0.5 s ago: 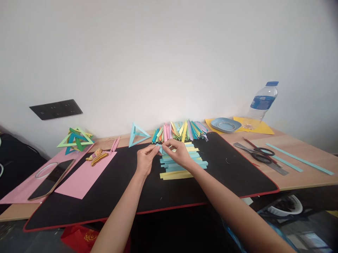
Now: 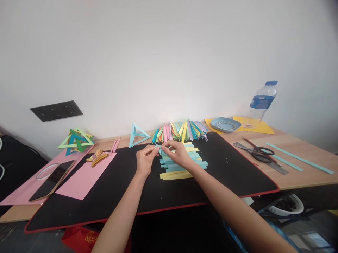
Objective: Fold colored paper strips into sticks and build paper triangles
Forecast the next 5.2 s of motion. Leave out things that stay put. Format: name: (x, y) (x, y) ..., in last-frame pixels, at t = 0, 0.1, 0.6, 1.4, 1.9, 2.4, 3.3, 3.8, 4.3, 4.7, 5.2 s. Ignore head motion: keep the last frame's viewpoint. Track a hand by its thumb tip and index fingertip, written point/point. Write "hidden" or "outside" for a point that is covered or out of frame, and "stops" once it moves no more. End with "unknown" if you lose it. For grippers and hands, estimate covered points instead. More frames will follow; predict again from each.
light blue folded paper strip: (160, 149) (160, 149) (160, 149) (161, 147) (160, 148) (163, 148) (162, 147) (163, 147) (173, 148) (171, 154) (161, 157)
left hand: (160, 148)/(160, 153) (160, 148)/(161, 152) (159, 147)/(159, 150) (160, 147)/(161, 150) (160, 147)/(160, 152) (162, 148)/(162, 151) (159, 148)/(160, 150) (160, 149)/(161, 150) (161, 149)/(166, 148) (162, 149)/(170, 149) (162, 147)/(165, 158)
right hand: (163, 147)/(163, 150) (163, 147)/(163, 150) (163, 147)/(163, 151) (164, 144)/(165, 148) (164, 148)/(163, 148) (160, 150)/(163, 148) (161, 149)/(161, 148) (162, 149)/(162, 149) (170, 138)/(170, 140) (168, 139)/(167, 142) (162, 146)/(162, 143)

